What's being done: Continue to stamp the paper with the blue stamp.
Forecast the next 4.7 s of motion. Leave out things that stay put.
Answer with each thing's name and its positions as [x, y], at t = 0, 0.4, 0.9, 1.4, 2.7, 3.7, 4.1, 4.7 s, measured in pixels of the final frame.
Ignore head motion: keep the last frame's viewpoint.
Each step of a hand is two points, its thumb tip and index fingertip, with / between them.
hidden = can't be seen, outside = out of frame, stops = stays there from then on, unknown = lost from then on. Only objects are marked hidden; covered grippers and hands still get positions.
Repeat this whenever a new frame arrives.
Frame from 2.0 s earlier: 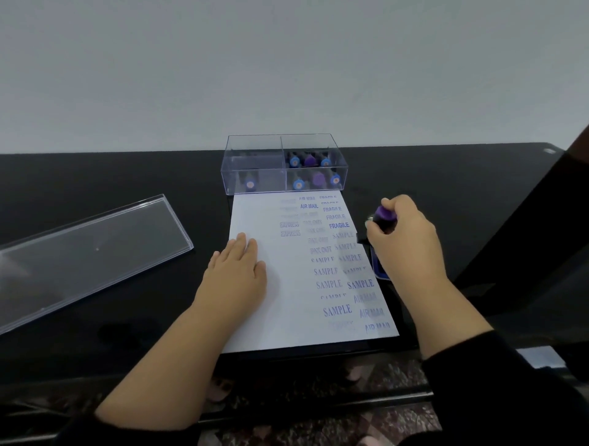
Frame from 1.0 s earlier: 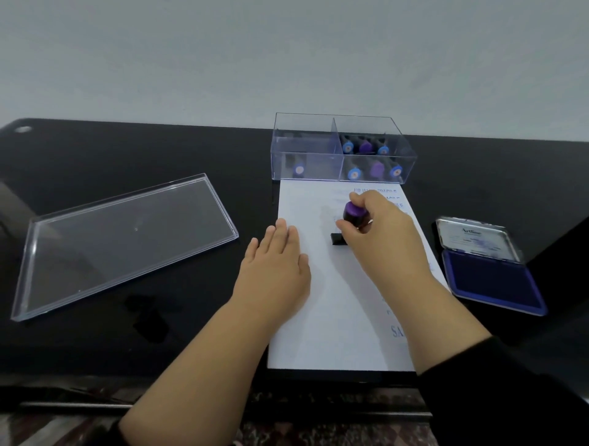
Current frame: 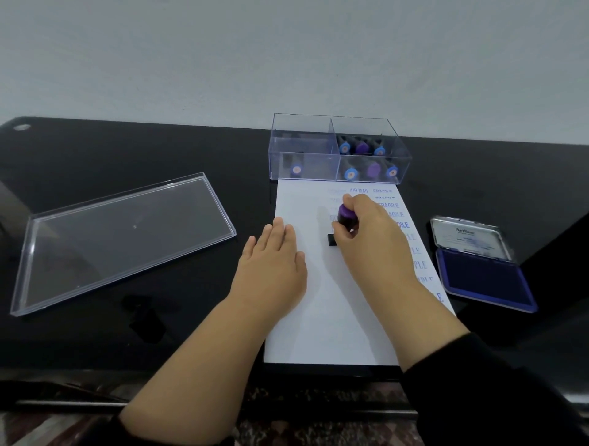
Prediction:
purple-topped black rubber stamp: [347, 222] [385, 200] [422, 212] [416, 214] [507, 229] [503, 259] [493, 244] [374, 232]
left hand: [297, 245]/[287, 214] [295, 246]/[286, 216] [294, 245]/[286, 216] [294, 246]/[286, 216] [302, 266]/[293, 235] [302, 270]/[294, 238] [304, 270]/[294, 238] [296, 262]/[290, 232]
right hand: [339, 217]/[340, 200] [378, 189]/[392, 178] [423, 202]/[421, 207] [418, 199]/[420, 200] [489, 226]/[513, 200] [496, 258]/[507, 239] [484, 242]/[496, 218] [366, 233]/[371, 207]

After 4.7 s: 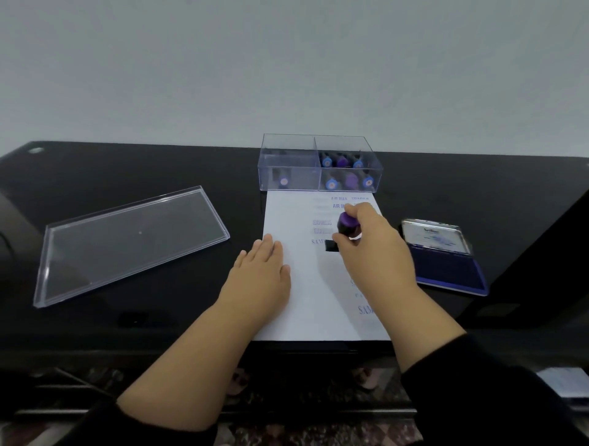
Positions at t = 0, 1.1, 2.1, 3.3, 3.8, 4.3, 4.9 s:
purple-topped black rubber stamp: [346, 230] [348, 221] [400, 212] [412, 214] [464, 239] [459, 248] [463, 247]
right hand: [339, 230]/[343, 209] [337, 220]/[347, 202] [390, 208]/[406, 188] [403, 213]/[418, 192] [453, 239]/[462, 219] [454, 248]/[460, 229] [458, 245]/[466, 228]

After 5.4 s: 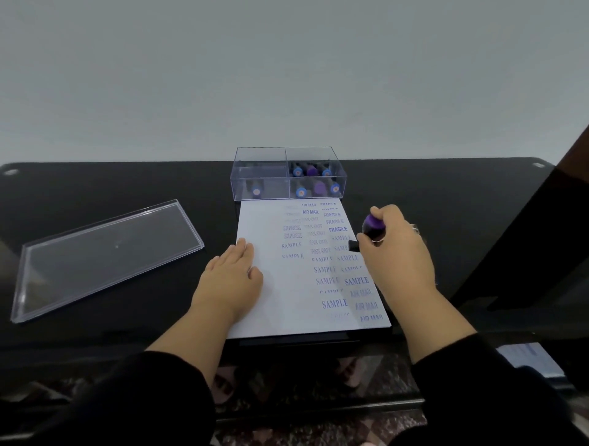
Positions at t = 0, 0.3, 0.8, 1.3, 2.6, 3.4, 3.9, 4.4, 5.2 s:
purple-topped black rubber stamp: [371, 233] [333, 236] [298, 246] [295, 248] [352, 224] [348, 227] [353, 227] [390, 228] [405, 245]
right hand: [363, 231]/[368, 214] [325, 236]/[330, 221] [292, 248]/[294, 227] [289, 249]/[290, 226] [340, 220]/[356, 203] [337, 223]/[352, 208] [341, 224]/[357, 207] [380, 228]/[391, 209] [401, 247]/[403, 231]

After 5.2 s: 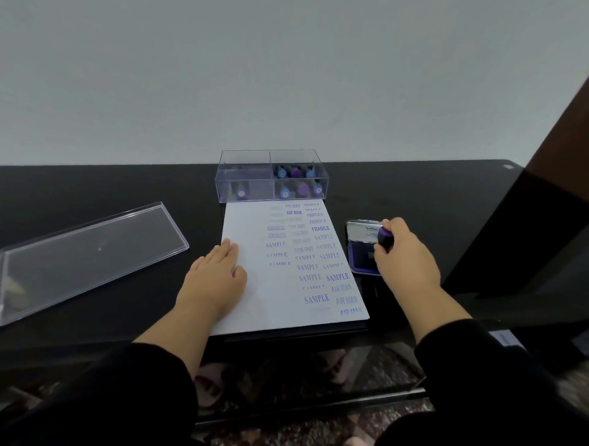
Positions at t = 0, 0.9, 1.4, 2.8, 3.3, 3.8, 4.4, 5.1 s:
purple-topped black rubber stamp: [385, 242] [382, 232] [322, 241] [283, 258] [310, 236] [325, 235] stops
right hand: [381, 244]/[383, 229] [377, 233]/[382, 213] [314, 241]/[319, 222] [277, 260]/[277, 242] [300, 239]/[307, 217] [316, 236]/[324, 219] stops

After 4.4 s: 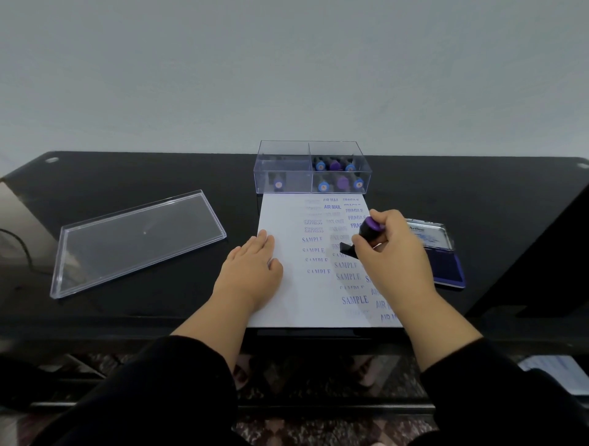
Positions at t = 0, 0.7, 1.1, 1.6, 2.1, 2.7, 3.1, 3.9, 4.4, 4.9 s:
purple-topped black rubber stamp: [365, 235] [370, 235] [409, 232] [432, 244] [432, 244] [432, 245] [426, 238] [331, 263] [322, 266] [320, 267]
right hand: [356, 235]/[364, 219] [359, 235]/[368, 217] [402, 233]/[409, 215] [426, 245]/[431, 227] [426, 246]/[429, 229] [428, 246]/[430, 226] [418, 240]/[422, 217] [321, 265]/[324, 241] [315, 268]/[315, 250] [314, 267]/[315, 252]

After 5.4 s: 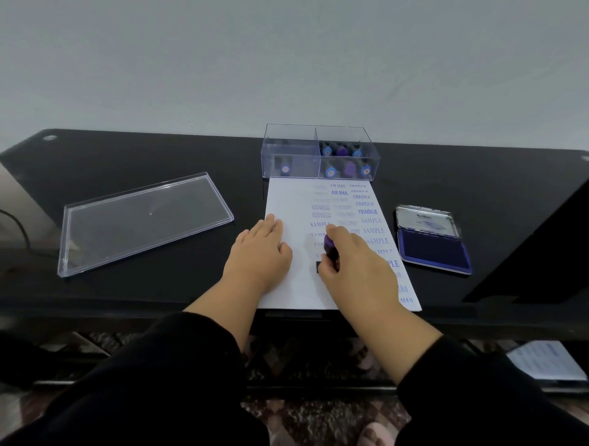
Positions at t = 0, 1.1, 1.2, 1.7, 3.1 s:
purple-topped black rubber stamp: [330, 250] [332, 250] [332, 251] [332, 251] [374, 227]
right hand: [325, 249]/[325, 231] [325, 252]/[325, 234] [326, 251]/[325, 234] [325, 251]/[326, 233] [360, 228]/[370, 206]

